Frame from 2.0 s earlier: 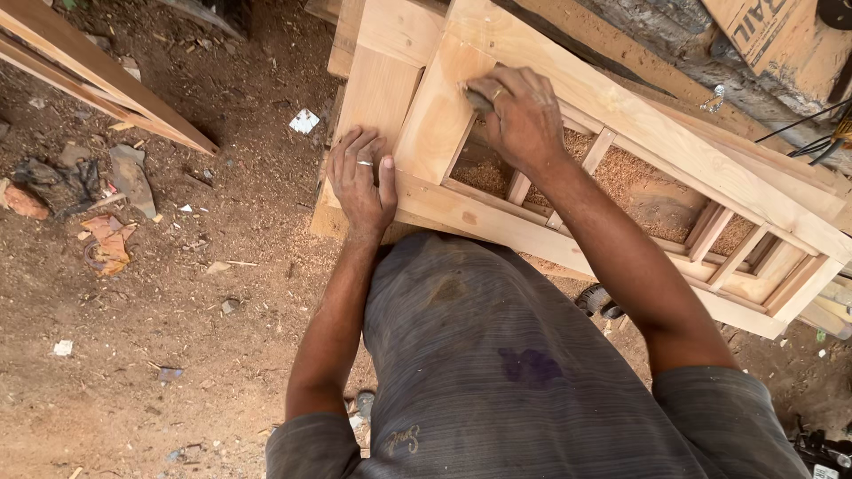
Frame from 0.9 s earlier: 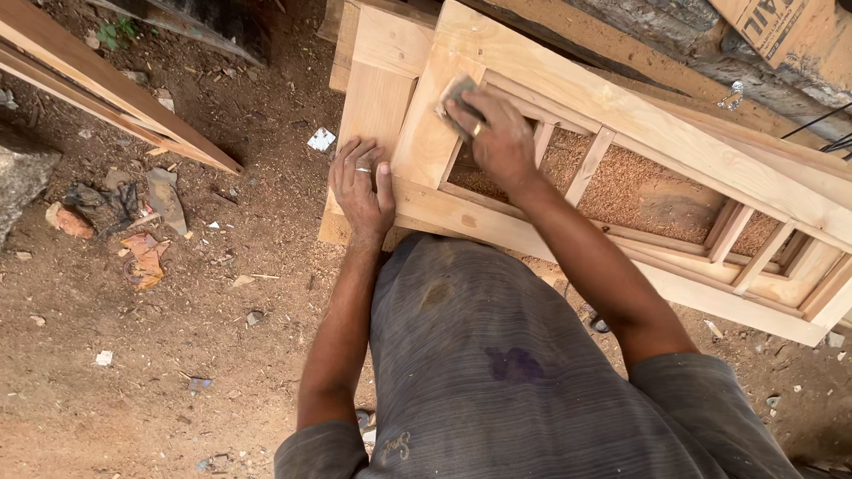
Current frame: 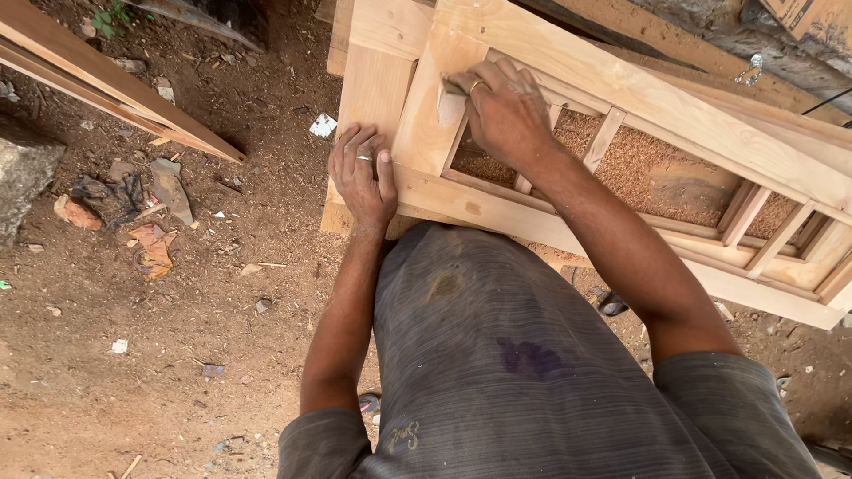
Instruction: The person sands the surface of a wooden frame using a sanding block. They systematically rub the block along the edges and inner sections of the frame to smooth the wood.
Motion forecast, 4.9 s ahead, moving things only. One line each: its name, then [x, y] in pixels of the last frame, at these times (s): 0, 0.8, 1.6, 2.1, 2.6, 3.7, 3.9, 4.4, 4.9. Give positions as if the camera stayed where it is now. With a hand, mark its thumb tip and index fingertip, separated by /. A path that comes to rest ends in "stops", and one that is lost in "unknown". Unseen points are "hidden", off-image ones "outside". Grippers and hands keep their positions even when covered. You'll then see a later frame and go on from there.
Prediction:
small dark flat scraper (sanding pad) with pale filler: [455, 90] [497, 76] [490, 82] [500, 78] [489, 77] [517, 96] [501, 91] [495, 86] [623, 147]
right hand: [472, 100]/[460, 79] [513, 99]/[506, 66] [491, 110]/[491, 68] [514, 96]/[510, 70] [509, 89]/[495, 65] [518, 98]/[505, 100] [502, 85]/[492, 92] [499, 71]/[487, 73] [622, 152]/[626, 132]

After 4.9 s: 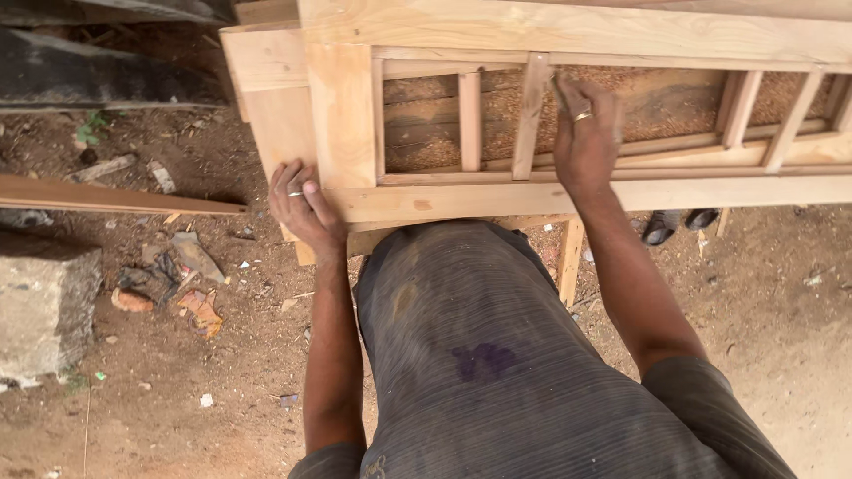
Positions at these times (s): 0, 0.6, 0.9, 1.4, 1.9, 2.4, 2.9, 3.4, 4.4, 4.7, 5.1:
small dark flat scraper (sanding pad) with pale filler: [560, 96] [535, 72] [532, 65] [548, 77] [541, 57] [539, 60] [569, 119] [570, 128] [507, 153] stops
left hand: [303, 181]/[310, 164] [305, 179]/[310, 163] [303, 178]/[309, 161] [304, 179]/[308, 164] [305, 179]/[310, 166] [303, 178]/[308, 163] [300, 176]/[304, 163] [285, 182]/[285, 163] [287, 190]/[262, 190] [287, 191]/[262, 191] [288, 192]/[256, 211]
right hand: [562, 102]/[559, 79] [540, 93]/[526, 61] [539, 86]/[528, 52] [554, 89]/[536, 75] [560, 76]/[543, 53] [553, 72]/[540, 53] [579, 122]/[571, 121] [593, 151]/[568, 135] [512, 161]/[488, 137] [517, 171]/[491, 139] [520, 170]/[507, 137]

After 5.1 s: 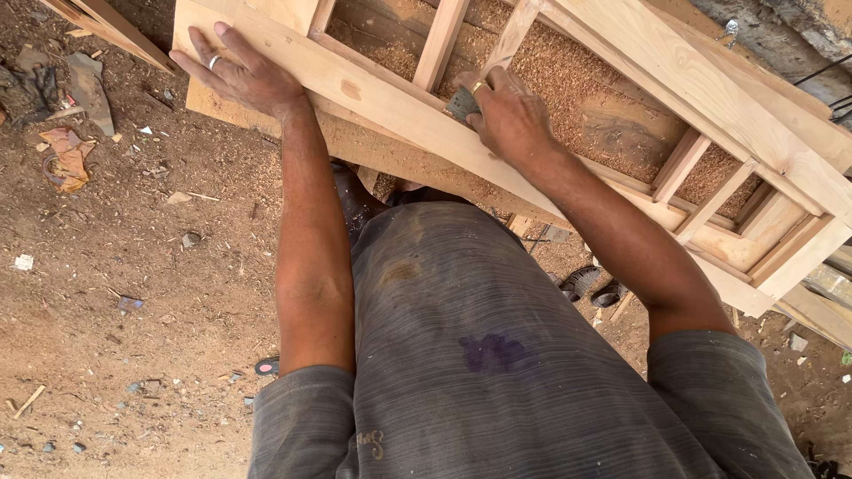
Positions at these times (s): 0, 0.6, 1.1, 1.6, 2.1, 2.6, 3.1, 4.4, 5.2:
small dark flat scraper (sanding pad) with pale filler: [463, 105] [485, 106] [460, 110] [544, 34] [704, 65] [670, 62] [589, 75] [489, 107] [471, 105]
left hand: [220, 40]/[175, 50] [222, 41]/[178, 49] [226, 42]/[200, 36] [226, 44]/[181, 52] [223, 27]/[176, 42] [218, 30]/[191, 30] [230, 48]/[182, 60] [224, 48]/[197, 43] [216, 47]/[173, 56]
right hand: [473, 125]/[472, 86] [494, 126]/[486, 90] [490, 113]/[465, 88] [557, 48]/[564, 28] [687, 104]/[693, 84] [662, 75]/[687, 53] [588, 80]/[595, 70] [494, 114]/[498, 112] [475, 109]/[478, 112]

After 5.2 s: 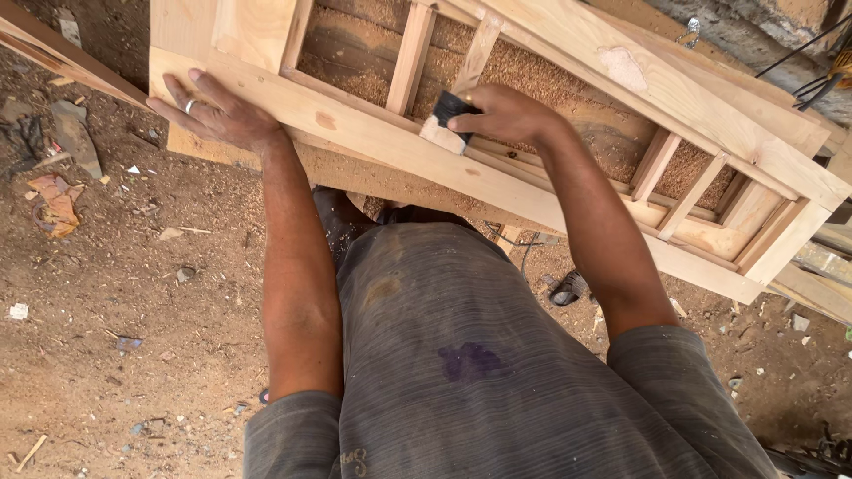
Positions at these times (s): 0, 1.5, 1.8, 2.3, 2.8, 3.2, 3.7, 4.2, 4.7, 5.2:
small dark flat scraper (sanding pad) with pale filler: [451, 118] [588, 87] [578, 75] [576, 81] [574, 75] [541, 59] [566, 58] [531, 47] [543, 63] [641, 114]
left hand: [195, 80]/[154, 91] [181, 67]/[138, 83] [176, 71]/[143, 65] [170, 64]/[149, 62] [174, 66]/[142, 58] [174, 61]/[130, 83] [173, 60]/[132, 78] [183, 60]/[141, 79] [223, 51]/[175, 57] [242, 34]/[183, 43]
right hand: [456, 122]/[459, 124] [591, 96]/[593, 71] [583, 91]/[590, 64] [588, 87]/[587, 65] [583, 89]/[584, 65] [553, 75]/[559, 43] [574, 74]/[574, 51] [539, 66]/[541, 37] [553, 75]/[546, 56] [646, 123]/[632, 120]

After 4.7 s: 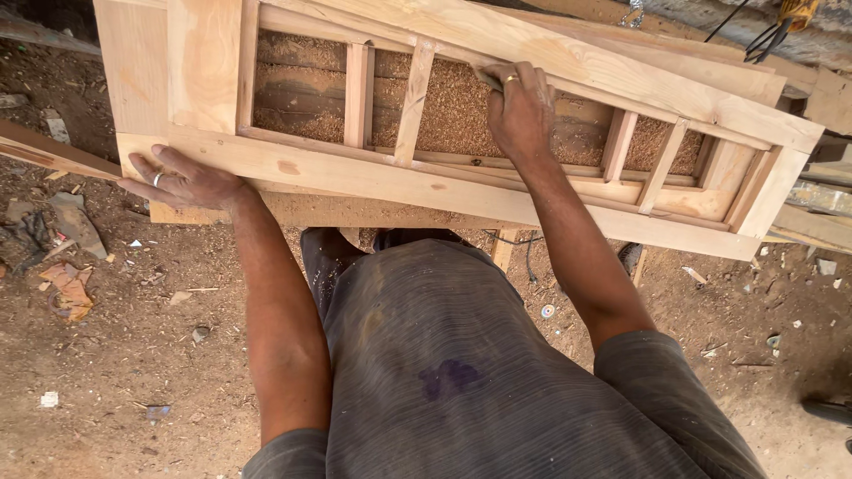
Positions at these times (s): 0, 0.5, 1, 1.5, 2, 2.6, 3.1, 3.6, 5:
small dark flat scraper (sanding pad) with pale filler: [487, 77] [600, 99] [667, 88] [705, 88] [637, 76] [644, 85] [560, 117] [687, 231] [700, 118]
left hand: [194, 136]/[151, 154] [208, 116]/[154, 142] [149, 147]/[137, 149] [172, 124]/[136, 151] [214, 141]/[154, 155] [203, 136]/[143, 153] [114, 153]/[96, 159] [183, 165]/[130, 153] [485, 138]/[462, 129]
right hand: [499, 86]/[489, 70] [606, 107]/[594, 106] [649, 99]/[674, 77] [704, 92]/[705, 92] [641, 82]/[644, 86] [639, 91]/[647, 85] [559, 122]/[548, 133] [694, 234]/[693, 231] [687, 141]/[715, 113]

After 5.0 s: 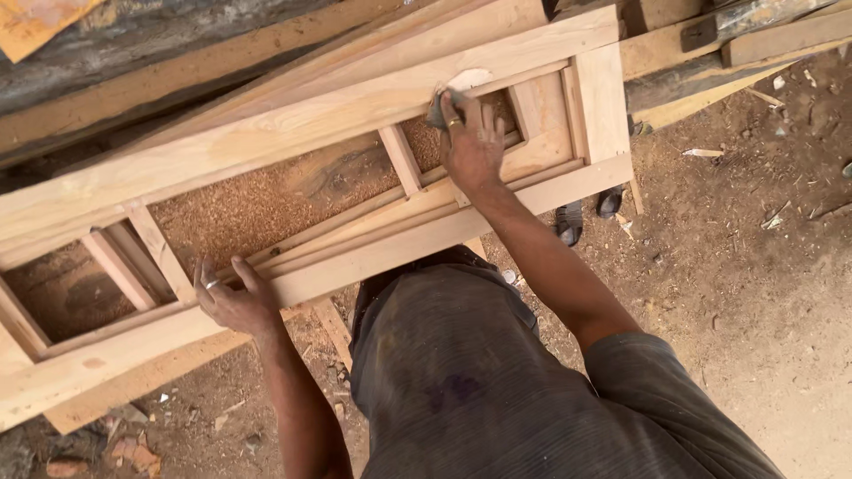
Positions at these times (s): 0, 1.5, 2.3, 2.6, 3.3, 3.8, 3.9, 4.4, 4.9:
small dark flat scraper (sanding pad) with pale filler: [445, 108] [475, 82] [459, 78] [406, 100] [465, 103] [515, 79] [521, 69] [425, 89] [490, 74]
left hand: [234, 258]/[210, 262] [212, 255]/[199, 260] [214, 255]/[200, 260] [213, 256]/[197, 262] [216, 258]/[201, 262] stops
right hand: [451, 133]/[453, 95] [487, 72]/[485, 82] [463, 94]/[467, 77] [411, 108]/[408, 109] [465, 101]/[472, 106] [517, 81]/[519, 78] [518, 74]/[517, 75] [420, 120]/[427, 83] [495, 91]/[502, 75]

